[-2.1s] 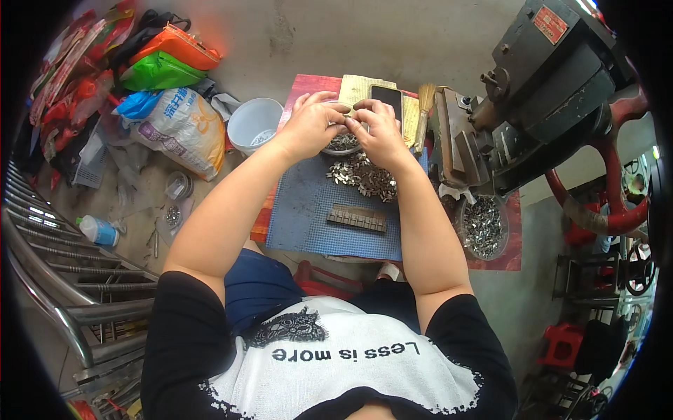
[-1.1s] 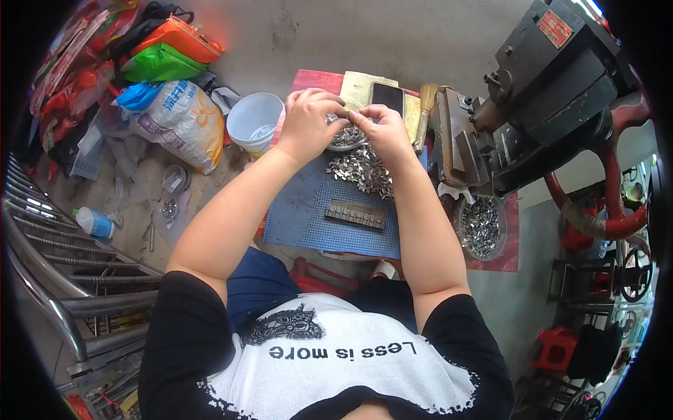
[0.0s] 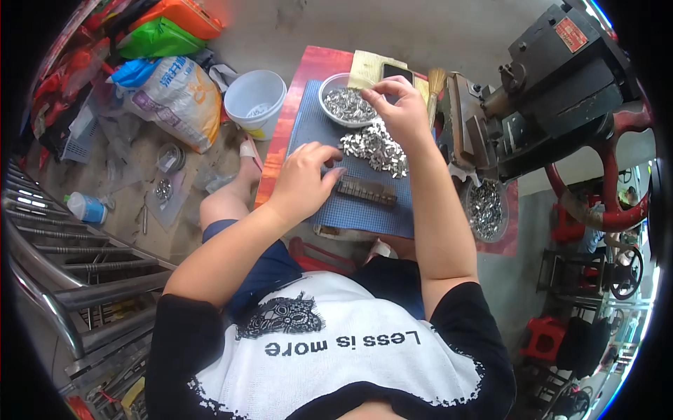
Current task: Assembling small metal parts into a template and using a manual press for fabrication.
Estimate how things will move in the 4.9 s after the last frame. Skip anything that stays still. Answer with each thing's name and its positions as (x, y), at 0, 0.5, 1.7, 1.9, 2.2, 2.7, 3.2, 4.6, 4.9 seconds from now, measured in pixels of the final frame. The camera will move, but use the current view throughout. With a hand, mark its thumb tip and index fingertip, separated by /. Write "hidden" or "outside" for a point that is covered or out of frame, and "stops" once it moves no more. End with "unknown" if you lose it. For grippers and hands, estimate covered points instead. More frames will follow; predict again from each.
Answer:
slotted metal template bar: (365, 192) (356, 189) (356, 188) (359, 189) (361, 190) (365, 191) (364, 190) (365, 187) (466, 147)
flat gray metal strip: hidden (412, 157) (412, 157) (412, 157) (412, 157) (412, 157) hidden (360, 194) (468, 142)
stack of small silver metal parts: (363, 92) (349, 179) (365, 183) (373, 186) (379, 186) (392, 191) (372, 106) hidden hidden
left hand: (341, 172)/(337, 161) (347, 196)/(341, 183) stops
right hand: (367, 90)/(373, 91) (350, 181)/(357, 174) (366, 186)/(372, 178) (376, 188)/(381, 181) (379, 190)/(385, 184) (393, 196)/(397, 189) (375, 108)/(382, 107) (376, 203)/(379, 188) (466, 162)/(478, 154)

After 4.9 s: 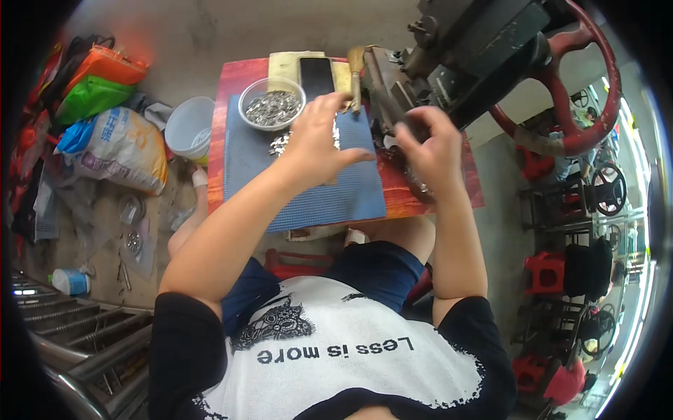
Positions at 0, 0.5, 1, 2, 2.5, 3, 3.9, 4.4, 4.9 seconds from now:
slotted metal template bar: (395, 113) (408, 99) (408, 99) (406, 90) (409, 103) (414, 113) (423, 132) (311, 180) (311, 180)
flat gray metal strip: (391, 108) (406, 94) (406, 96) (404, 87) (411, 105) (451, 139) (361, 151) stops
red press handwheel: (549, 73) (549, 73) (549, 73) (558, 80) (554, 76) (551, 97) stops
left hand: (366, 156)/(347, 96) (425, 134)/(391, 62) (422, 136)/(389, 62) (418, 112)/(387, 44) (420, 139)/(385, 62) (445, 172)/(450, 85) (362, 150)/(352, 117) (267, 173)/(257, 157) (277, 175)/(265, 159)
right hand: (400, 128)/(411, 117) (414, 107)/(423, 105) (453, 94)/(450, 104) (575, 125)/(583, 128) (546, 130)/(554, 131) (471, 144)/(458, 143) (424, 152)/(417, 151) (335, 186)/(332, 171) (346, 232)/(345, 228)

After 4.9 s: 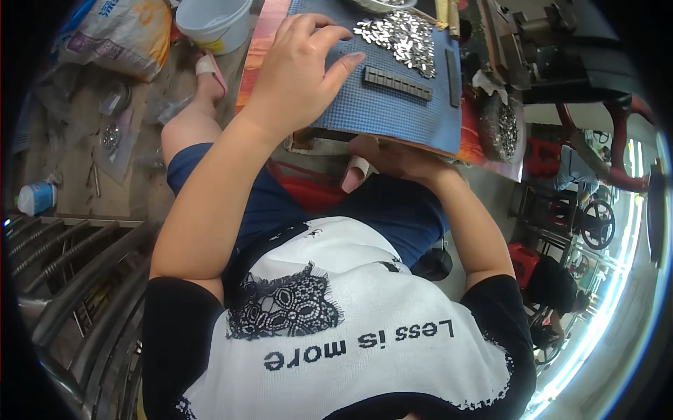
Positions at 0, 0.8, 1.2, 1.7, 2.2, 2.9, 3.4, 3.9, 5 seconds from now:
left hand: (358, 59)/(345, 36) (365, 57)/(352, 28) (362, 62)/(345, 33) (354, 62)/(341, 36) (129, 103)/(127, 99) (211, 148)/(208, 134) (283, 183)/(292, 169) (268, 189)/(274, 174) (359, 81)/(353, 63)
right hand: (383, 156)/(381, 151) (356, 149)/(352, 145) (351, 161)/(348, 154) (372, 155)/(370, 148) (362, 148)/(359, 146) (356, 148)/(371, 129) (350, 142)/(374, 121) (355, 143)/(360, 130) (432, 82)/(433, 79)

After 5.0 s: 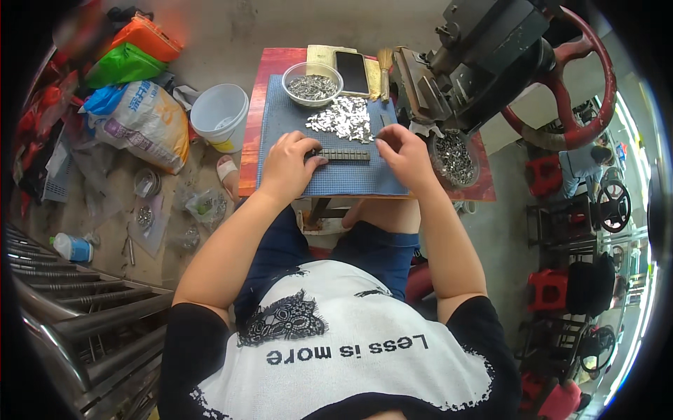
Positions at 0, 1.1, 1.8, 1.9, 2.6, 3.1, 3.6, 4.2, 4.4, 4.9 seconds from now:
slotted metal template bar: (342, 155) (337, 161) (337, 161) (337, 161) (337, 161) (341, 153) (345, 138) stops
left hand: (321, 160)/(315, 148) (324, 135)/(320, 132) (317, 142)/(314, 137) (317, 142)/(314, 137) (312, 161)/(309, 155) (321, 165)/(317, 153) (348, 143)/(346, 137) (334, 140)/(333, 134) (330, 141)/(329, 134) (322, 137)/(320, 130)
right hand: (374, 145)/(375, 142) (361, 157)/(361, 151) (369, 147)/(371, 143) (370, 148)/(372, 143) (374, 145)/(376, 139) (368, 148)/(367, 143) (371, 151)/(373, 145) (360, 162)/(360, 153) (360, 147)/(362, 143) (353, 156)/(355, 149)

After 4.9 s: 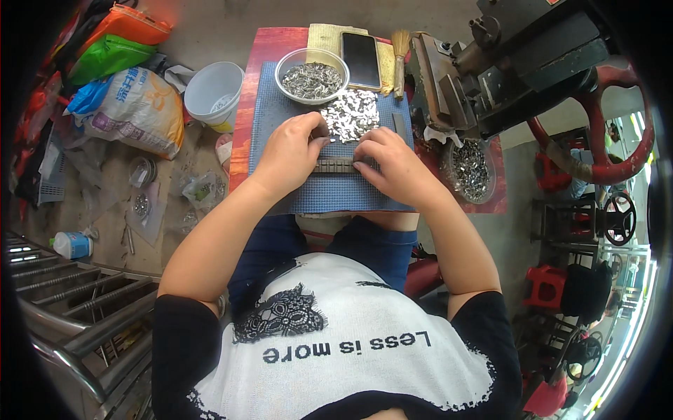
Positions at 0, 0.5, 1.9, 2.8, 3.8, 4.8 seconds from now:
left hand: (323, 140)/(322, 131) (313, 147)/(314, 140) (298, 132)/(300, 126) (332, 165)/(328, 157) (304, 90)/(300, 83) (319, 86)/(319, 79)
right hand: (359, 164)/(361, 156) (340, 143)/(340, 137) (327, 134)/(329, 128) (359, 159)/(360, 149) (340, 184)/(351, 161) (319, 76)/(327, 80)

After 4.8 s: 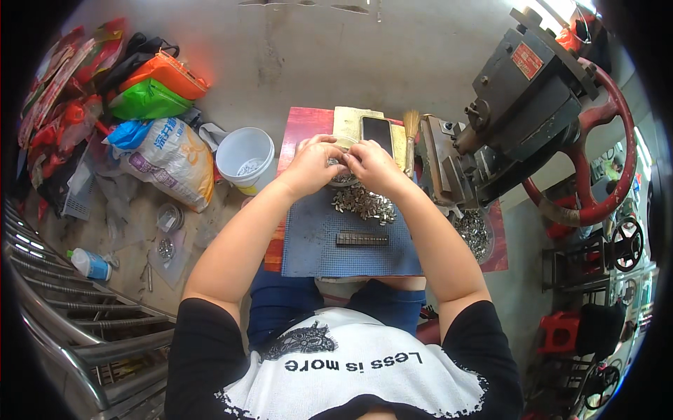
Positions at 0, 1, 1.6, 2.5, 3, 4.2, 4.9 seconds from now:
slotted metal template bar: (362, 239) (362, 239) (362, 239) (342, 235) (348, 234) (361, 237) hidden
stack of small silver metal parts: (344, 154) (339, 145) (346, 147) (335, 227) (349, 226) (379, 232) (369, 229)
left hand: (343, 167)/(343, 161) (341, 160)/(341, 150) (348, 162)/(339, 153) (343, 240)/(333, 228) (344, 242)/(336, 235) (345, 242)/(335, 235) unknown
right hand: (344, 159)/(350, 162) (340, 146)/(342, 149) (343, 146)/(344, 151) (339, 230)/(344, 221) (352, 231)/(355, 223) (380, 236)/(383, 231) (369, 234)/(379, 228)

